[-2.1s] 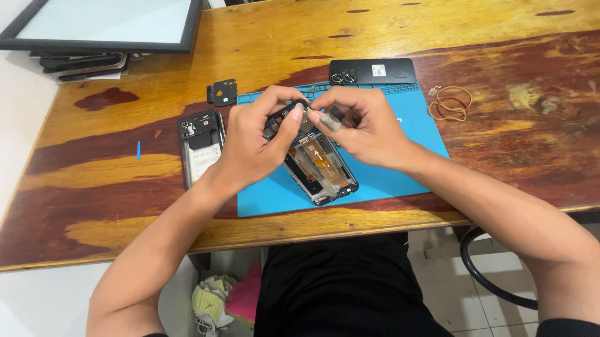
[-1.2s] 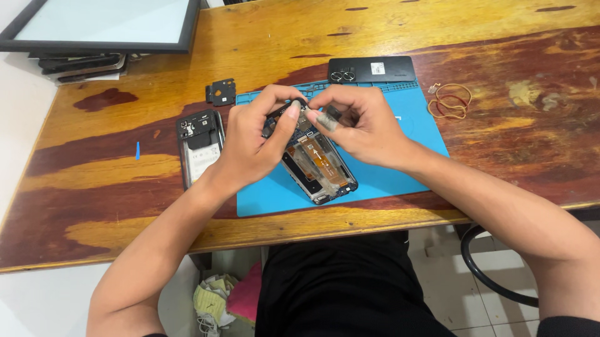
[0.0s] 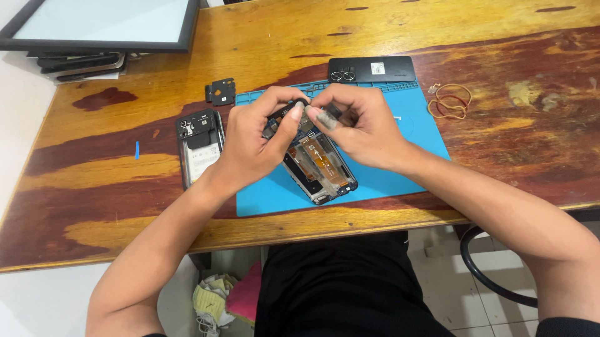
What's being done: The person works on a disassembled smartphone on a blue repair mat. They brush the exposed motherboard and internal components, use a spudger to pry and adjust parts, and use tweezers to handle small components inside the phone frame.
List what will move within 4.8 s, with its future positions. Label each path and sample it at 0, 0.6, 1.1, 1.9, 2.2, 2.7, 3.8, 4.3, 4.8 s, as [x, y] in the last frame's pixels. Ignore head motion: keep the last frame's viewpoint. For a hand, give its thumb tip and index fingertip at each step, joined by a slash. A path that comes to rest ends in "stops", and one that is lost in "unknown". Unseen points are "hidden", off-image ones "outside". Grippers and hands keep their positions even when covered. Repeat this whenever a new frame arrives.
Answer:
opened smartphone frame with motherboard: [312, 155] [330, 150] [328, 164] [323, 164] stops
black-handled cleaning brush: [331, 115] [349, 114] [349, 121] [347, 109] [339, 115] [334, 120] stops
left hand: [301, 110]/[303, 99] [321, 107]/[323, 95] [318, 124]/[319, 110] [307, 113]/[314, 98] [306, 114]/[312, 101] [307, 113]/[314, 101] [307, 116]/[312, 103] [305, 115]/[311, 102] [311, 115]/[313, 102]
right hand: [310, 116]/[313, 119] [330, 112]/[332, 115] [326, 125]/[330, 128] [328, 112]/[332, 126] [326, 119]/[323, 126] [336, 128]/[323, 121] [333, 125]/[321, 120] stops

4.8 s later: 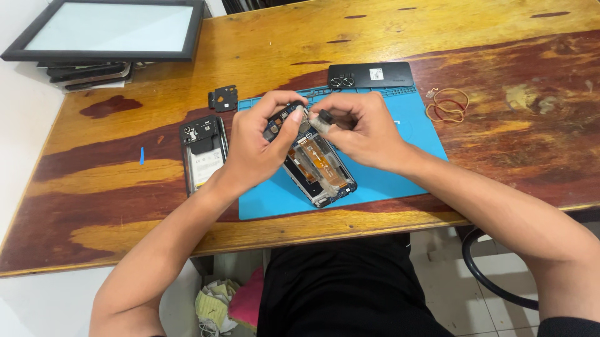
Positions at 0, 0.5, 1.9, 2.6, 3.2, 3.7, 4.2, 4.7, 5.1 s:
black-handled cleaning brush: [325, 118] [333, 110] [327, 115] [330, 115] [330, 114] [331, 112] [334, 117] stops
left hand: [300, 112]/[302, 101] [300, 114]/[303, 100] [297, 120]/[303, 110] [298, 121]/[303, 109] [300, 121]/[299, 98] [302, 125]/[301, 100] [300, 120]/[299, 95] stops
right hand: [320, 125]/[311, 119] [313, 113]/[321, 125] [316, 122]/[309, 118] [316, 123]/[312, 121] [317, 125]/[314, 122] [316, 115]/[327, 129] [317, 121]/[313, 120] stops

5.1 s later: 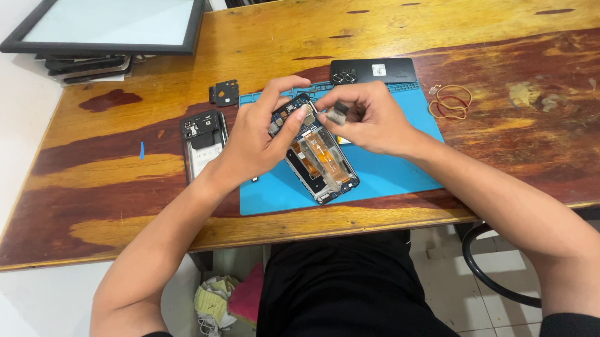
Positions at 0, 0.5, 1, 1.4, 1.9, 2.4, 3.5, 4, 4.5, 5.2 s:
opened smartphone frame with motherboard: [315, 150] [315, 150] [315, 150] [315, 150] [317, 154] [318, 155] [320, 152] [319, 145] [327, 158] [334, 172]
black-handled cleaning brush: [341, 111] [342, 112] [343, 110] [339, 110] [349, 100] [345, 103] [427, 65] [408, 133] [358, 102] [391, 142]
left hand: [304, 113]/[305, 82] [305, 112]/[306, 82] [306, 114]/[306, 80] [307, 113]/[308, 85] [309, 118]/[311, 96] [309, 116]/[313, 103] [308, 110]/[303, 80] [302, 104]/[305, 76] [308, 153]/[297, 134] [309, 195]/[304, 153]
right hand: [322, 120]/[319, 115] [322, 120]/[319, 115] [322, 120]/[320, 117] [321, 120]/[319, 116] [321, 117]/[322, 122] [323, 115]/[322, 118] [358, 150]/[385, 109] [353, 109]/[353, 135] [360, 120]/[358, 105] [405, 141]/[392, 136]

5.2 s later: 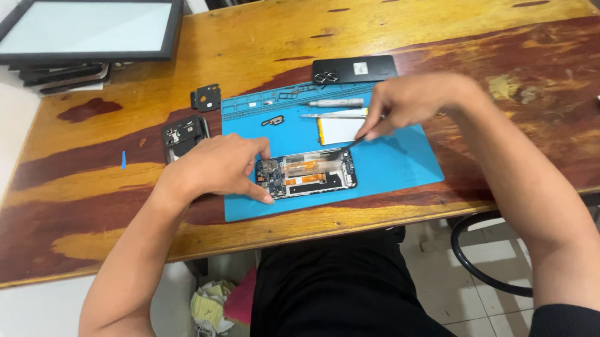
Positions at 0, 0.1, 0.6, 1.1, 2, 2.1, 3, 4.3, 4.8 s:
black-handled cleaning brush: [354, 143] [363, 135] [355, 102] [326, 108] [328, 109] [325, 108] [358, 142] [315, 101] [285, 110]
silver tweezers: [335, 114] [335, 114] [335, 114] [335, 114] [335, 114] [335, 114] [335, 114] [335, 114] [335, 101]
tiny rectangular phone component: [234, 184] [234, 184] [234, 184] [234, 184] [234, 184] [234, 184] [251, 142] hidden [254, 133]
left hand: [267, 205]/[262, 159] [267, 207]/[261, 163] [250, 145]/[243, 122] [217, 201]/[211, 175] [234, 176]/[230, 170] [240, 160]/[236, 155] [254, 144]/[248, 133] [301, 134]/[277, 103] [257, 95]/[252, 88]
right hand: [368, 141]/[356, 136] [381, 133]/[368, 129] [372, 102]/[380, 101] [345, 113]/[340, 105] [341, 114]/[342, 106] [339, 111]/[340, 103] [361, 139]/[370, 141] [330, 109]/[331, 101] [334, 124]/[332, 118]

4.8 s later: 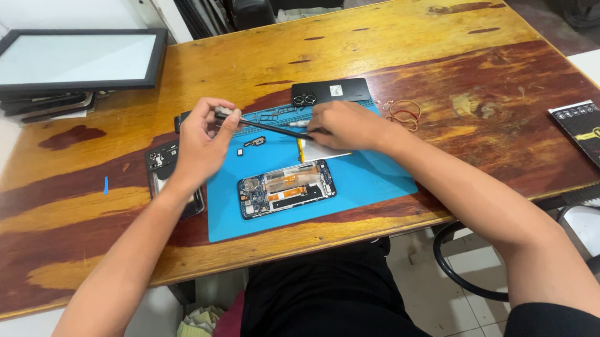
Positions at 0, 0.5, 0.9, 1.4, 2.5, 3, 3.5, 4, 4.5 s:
black-handled cleaning brush: [265, 126] [276, 138] [266, 134] [266, 134] [266, 134] [266, 134] [266, 128] [271, 129] [283, 130]
silver tweezers: [311, 119] [312, 101] [332, 135] [336, 153] [337, 153] [345, 139] [293, 132] stops
left hand: [238, 113]/[234, 107] [268, 149]/[262, 134] [300, 209]/[308, 182] [301, 216]/[308, 194] [302, 213]/[307, 190] [302, 214]/[308, 188] [303, 212]/[310, 185] [303, 207]/[311, 185] [309, 206]/[315, 187]
right hand: [313, 139]/[311, 133] [315, 110]/[308, 101] [346, 133]/[324, 132] [351, 148]/[348, 145] [349, 153]/[350, 149] [350, 148]/[363, 142] [307, 135]/[299, 124] [301, 137]/[293, 121] [313, 128]/[297, 112]

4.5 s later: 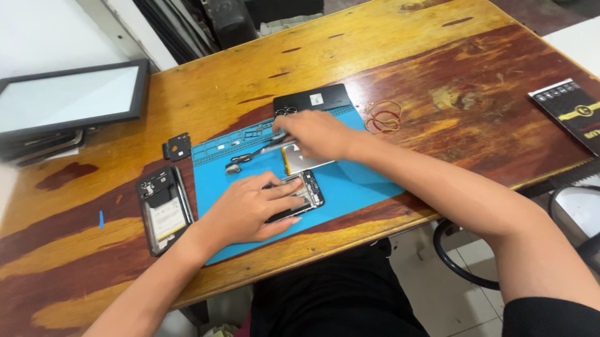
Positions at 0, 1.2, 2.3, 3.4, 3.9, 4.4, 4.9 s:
black-handled cleaning brush: [262, 150] [310, 150] [309, 152] [305, 155] [306, 160] [308, 151] [308, 154]
silver tweezers: [279, 145] [306, 117] [302, 121] [291, 129] [291, 135] [297, 117] [299, 120]
right hand: [294, 143]/[277, 129] [307, 139]/[336, 120] [305, 135]/[319, 122] [302, 135]/[310, 122] [304, 139]/[313, 127] [307, 127]/[322, 116] [306, 133]/[317, 120]

